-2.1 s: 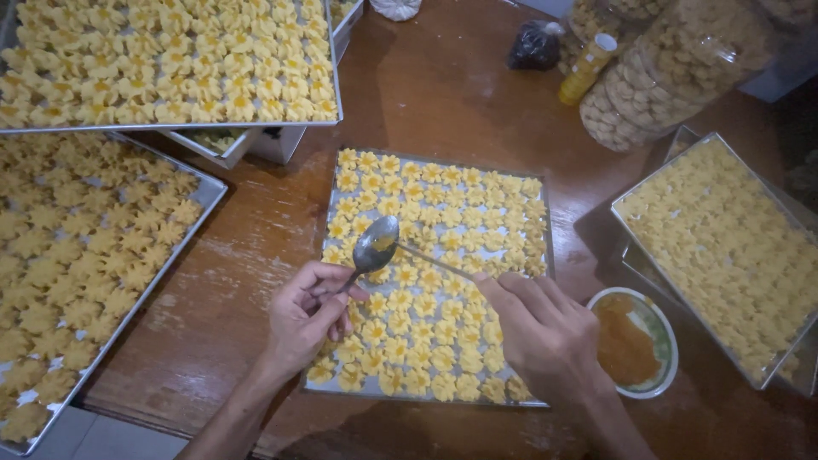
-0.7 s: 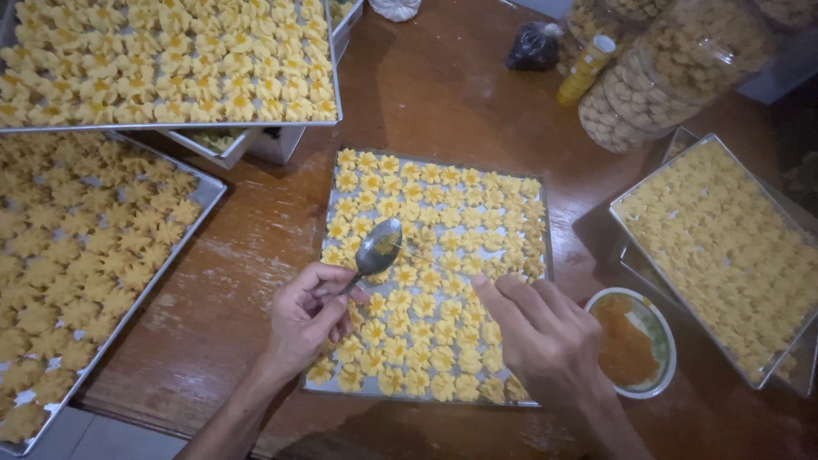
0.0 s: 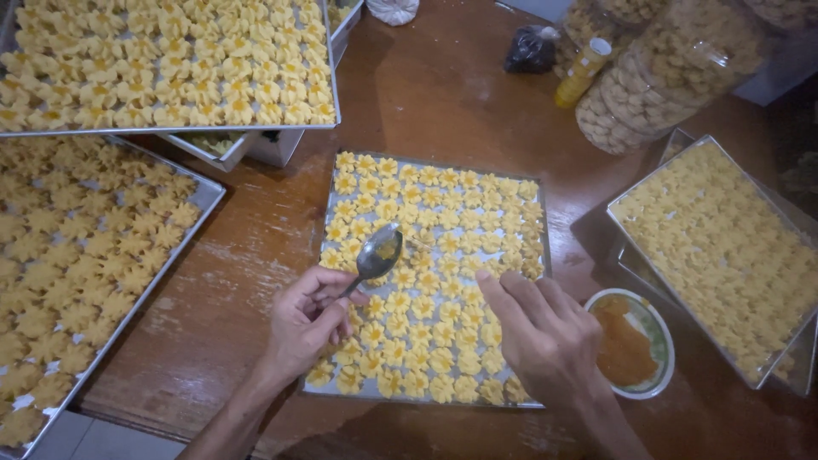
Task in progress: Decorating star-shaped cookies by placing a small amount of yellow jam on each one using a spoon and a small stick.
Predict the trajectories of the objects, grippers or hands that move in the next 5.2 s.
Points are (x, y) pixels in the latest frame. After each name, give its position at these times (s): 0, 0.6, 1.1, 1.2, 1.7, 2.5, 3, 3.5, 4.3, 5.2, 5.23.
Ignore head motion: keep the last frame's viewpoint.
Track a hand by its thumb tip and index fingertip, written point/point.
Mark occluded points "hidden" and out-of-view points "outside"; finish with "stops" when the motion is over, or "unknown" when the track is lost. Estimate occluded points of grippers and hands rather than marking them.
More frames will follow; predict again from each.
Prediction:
small knife: (460, 267) (485, 248) (532, 207) (531, 206) (528, 202) (525, 194) (530, 194) (465, 262) (450, 271) stops
right hand: (522, 284)/(482, 274) (544, 277)/(509, 252) (564, 239)/(548, 222) (557, 242)/(543, 216) (553, 222)/(542, 208) (550, 198)/(548, 205) (558, 212)/(549, 171) (523, 275)/(491, 268) (515, 282)/(474, 281) stops

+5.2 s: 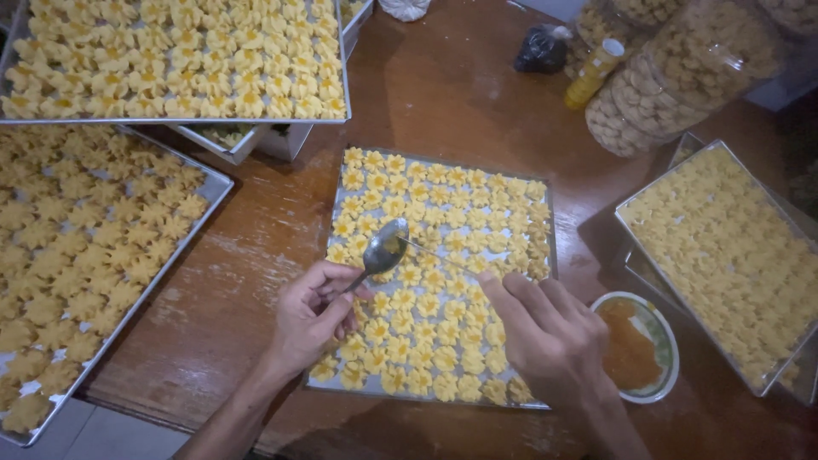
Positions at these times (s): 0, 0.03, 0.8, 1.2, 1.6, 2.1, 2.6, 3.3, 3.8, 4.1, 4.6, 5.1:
small knife: (461, 268) (462, 268) (465, 264) (477, 256) (519, 240) (554, 205) (555, 208) (553, 202) (557, 200) (557, 202) (559, 207) (470, 276)
right hand: (524, 282)/(485, 276) (525, 282)/(485, 275) (533, 283)/(488, 274) (534, 276)/(499, 267) (570, 257)/(543, 246) (609, 237)/(569, 217) (601, 234)/(574, 221) (598, 225)/(576, 220) (611, 223)/(596, 229) (613, 218)/(584, 216) (613, 241)/(589, 229) (514, 285)/(495, 282)

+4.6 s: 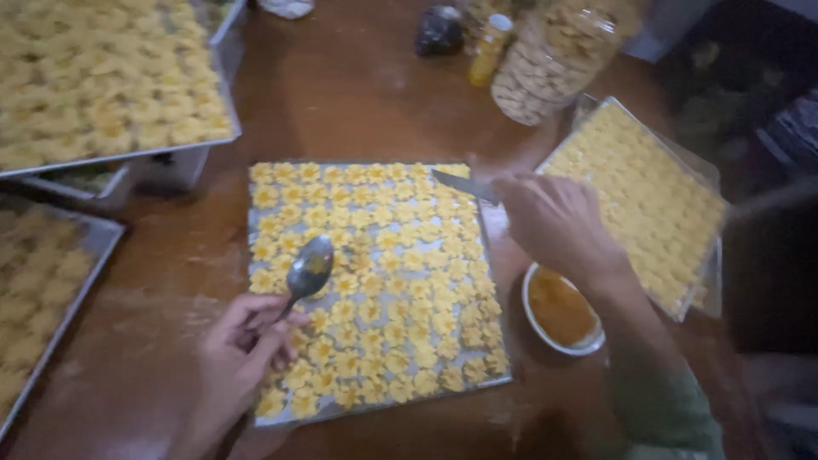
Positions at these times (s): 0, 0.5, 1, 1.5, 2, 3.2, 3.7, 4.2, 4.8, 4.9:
small knife: (477, 189) (395, 279) (388, 273) (381, 282) (394, 252) (384, 275) (386, 273) (371, 266) (380, 267) (382, 268)
right hand: (531, 212)/(508, 205) (439, 279)/(420, 280) (466, 282)/(413, 278) (449, 280)/(403, 285) (444, 269)/(419, 256) (461, 279)/(411, 283) (459, 277)/(409, 275) (438, 277)/(399, 276) (453, 280)/(406, 277) (453, 279)/(408, 278)

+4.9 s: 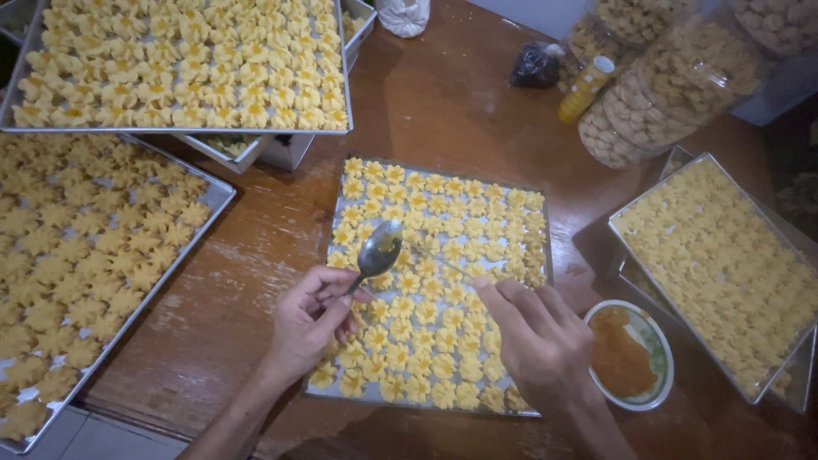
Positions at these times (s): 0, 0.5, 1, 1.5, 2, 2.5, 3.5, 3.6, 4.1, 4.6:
metal spoon: (371, 262) (373, 264) (379, 272) (363, 269) (365, 268) (365, 268) (365, 269) (366, 267) (352, 249) (356, 246)
small knife: (458, 270) (458, 272) (480, 252) (579, 230) (574, 227) (570, 224) (576, 212) (569, 216) (555, 252) (497, 288)
left hand: (348, 293)/(356, 281) (349, 294)/(358, 284) (354, 302)/(357, 287) (345, 303)/(349, 284) (346, 299)/(351, 282) (345, 299)/(350, 281) (347, 302)/(347, 285) (348, 302)/(348, 285) (335, 286)/(334, 264) (338, 286)/(337, 265)
right hand: (523, 294)/(481, 283) (508, 296)/(476, 283) (540, 285)/(502, 269) (604, 267)/(583, 235) (599, 250)/(588, 239) (596, 229)/(584, 239) (603, 239)/(605, 238) (609, 239)/(589, 240) (587, 289)/(574, 259) (529, 328)/(516, 301)

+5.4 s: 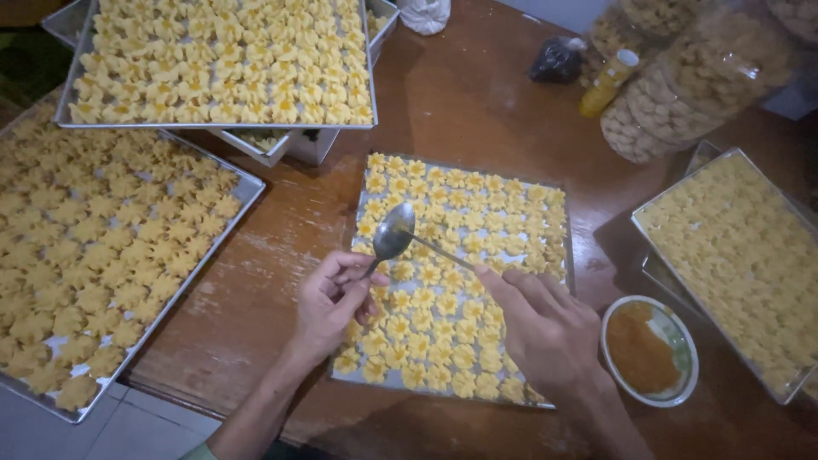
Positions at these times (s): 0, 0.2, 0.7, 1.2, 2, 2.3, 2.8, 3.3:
metal spoon: (386, 245) (387, 248) (388, 249) (391, 251) (396, 255) (387, 252) (368, 239) (367, 241)
small knife: (458, 261) (463, 257) (466, 257) (464, 259) (473, 253) (491, 242) (490, 236) (487, 231)
left hand: (367, 279)/(371, 267) (367, 279)/(372, 268) (368, 281)/(372, 268) (369, 281)/(374, 271) (371, 284)/(379, 271) (365, 286)/(369, 266) (352, 276)/(353, 254) (350, 276)/(351, 255)
right hand: (530, 295)/(485, 270) (539, 298)/(491, 266) (543, 295)/(492, 268) (532, 288)/(489, 270) (541, 279)/(494, 263) (533, 280)/(507, 262) (523, 258)/(512, 249) (515, 252)/(502, 238)

